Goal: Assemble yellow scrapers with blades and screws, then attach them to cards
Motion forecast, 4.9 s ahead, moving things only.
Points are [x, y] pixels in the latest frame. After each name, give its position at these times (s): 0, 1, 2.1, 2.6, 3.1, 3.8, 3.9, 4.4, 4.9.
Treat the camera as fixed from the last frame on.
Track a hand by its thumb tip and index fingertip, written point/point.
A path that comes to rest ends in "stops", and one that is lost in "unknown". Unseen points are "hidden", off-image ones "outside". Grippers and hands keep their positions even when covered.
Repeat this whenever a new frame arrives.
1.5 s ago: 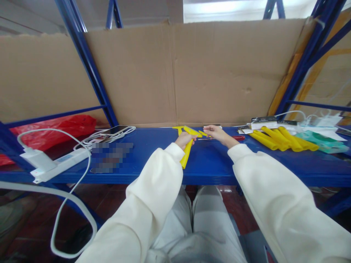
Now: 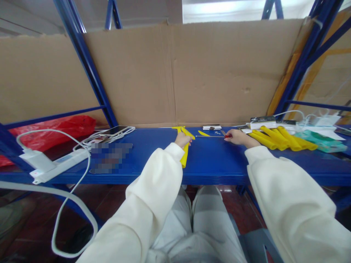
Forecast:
red-handled screwdriver: [220, 137] [219, 137] [219, 138] [216, 136] [213, 136] stops
left hand: [193, 138]/[194, 137] [193, 138]/[194, 138] [192, 138]/[193, 139] [187, 140]/[189, 142] [184, 141]/[185, 140] stops
right hand: [224, 139]/[224, 138] [223, 138]/[221, 138] [223, 139]/[221, 139] [220, 137]/[219, 137] [218, 136]/[216, 135] [216, 137]/[215, 135] [215, 138]/[215, 135] [215, 138]/[217, 138] [217, 140]/[218, 137]

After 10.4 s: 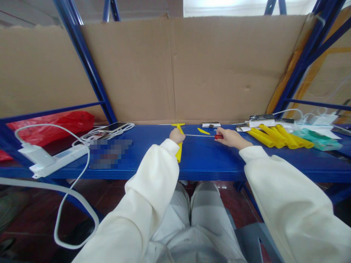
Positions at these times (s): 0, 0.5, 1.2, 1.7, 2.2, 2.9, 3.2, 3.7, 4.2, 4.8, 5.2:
yellow T-shaped scraper: [180, 145] [181, 145] [181, 144] [180, 144] [181, 143] [181, 143] [181, 143] [183, 143] [185, 143] [188, 141] [188, 142]
red-handled screwdriver: [211, 137] [211, 136] [212, 135] [214, 135] [214, 136] [214, 136] [214, 137] [217, 135] [221, 135] [228, 137] [229, 137]
left hand: [183, 137]/[183, 137] [182, 137]/[183, 137] [183, 137]/[183, 137] [188, 141]/[188, 140] [190, 143]/[188, 138] [188, 143]/[189, 140] [188, 144]/[189, 141] [192, 137]/[191, 137] [192, 139]/[187, 130] [193, 138]/[190, 132] [189, 135]/[190, 133]
right hand: [215, 138]/[216, 136] [215, 139]/[216, 136] [216, 137]/[216, 135] [216, 137]/[216, 135] [216, 138]/[218, 137] [217, 139]/[217, 137] [216, 140]/[218, 137] [219, 138]/[219, 135] [224, 137]/[224, 135] [232, 138]/[232, 138] [228, 138]/[228, 137]

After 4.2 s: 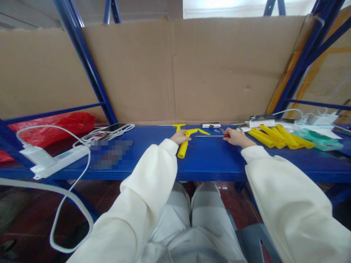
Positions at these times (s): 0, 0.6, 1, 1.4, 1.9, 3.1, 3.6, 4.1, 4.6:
yellow T-shaped scraper: [185, 143] [188, 142] [188, 142] [188, 142] [192, 139] [200, 130] [200, 131] [197, 135] [194, 138]
red-handled screwdriver: [219, 136] [227, 138] stops
left hand: [191, 139]/[187, 131] [193, 138]/[190, 133] [189, 136]/[190, 133] [187, 135]/[187, 135] [193, 144]/[191, 134] [193, 138]/[206, 130] [197, 137]/[207, 132] [194, 140]/[203, 135] [191, 142]/[196, 136]
right hand: [224, 137]/[224, 135] [232, 138]/[232, 139] [228, 138]/[228, 137] [227, 137]/[226, 137] [226, 137]/[225, 137] [206, 132]/[210, 136] [208, 131]/[208, 133] [210, 130]/[211, 133] [214, 130]/[211, 126]

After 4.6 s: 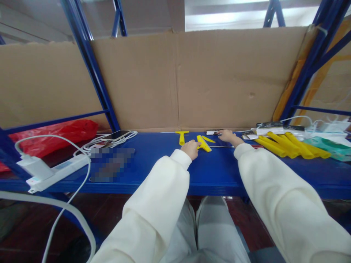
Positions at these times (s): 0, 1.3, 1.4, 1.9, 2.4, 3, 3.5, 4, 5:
yellow T-shaped scraper: [199, 146] [195, 151] [195, 150] [196, 151] [195, 150] [195, 150] [195, 150] [193, 144] [192, 138]
black and white packaging card: [215, 132] [216, 136] [216, 135] [217, 135] [220, 127] [222, 121] [223, 118] [220, 121] [200, 135]
left hand: [196, 150]/[200, 144] [198, 148]/[197, 143] [197, 147]/[197, 143] [195, 146]/[197, 145] [193, 145]/[196, 144] [198, 148]/[192, 150] [200, 152]/[195, 149] [198, 144]/[196, 144] unknown
right hand: [218, 137]/[216, 133] [217, 136]/[220, 131] [218, 136]/[222, 132] [218, 140]/[226, 135] [223, 127]/[228, 122] [226, 124]/[232, 123] [222, 126]/[227, 124] [222, 124]/[228, 125] [207, 135]/[210, 137]

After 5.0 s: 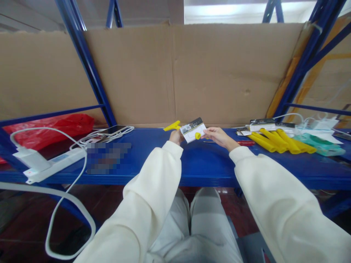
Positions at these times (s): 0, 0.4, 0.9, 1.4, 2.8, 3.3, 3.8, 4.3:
yellow T-shaped scraper: [187, 133] [186, 131] [198, 138] [202, 140] [204, 143] [204, 142] [205, 142] [250, 121]
black and white packaging card: [194, 130] [193, 128] [194, 128] [194, 126] [193, 131] [191, 134] [191, 133] [239, 109]
right hand: [201, 130]/[204, 132] [202, 131]/[204, 133] [201, 130]/[204, 132] [202, 128]/[204, 130] [201, 131]/[203, 131] [198, 137]/[203, 134] [197, 143]/[194, 139] [244, 123]/[237, 117]

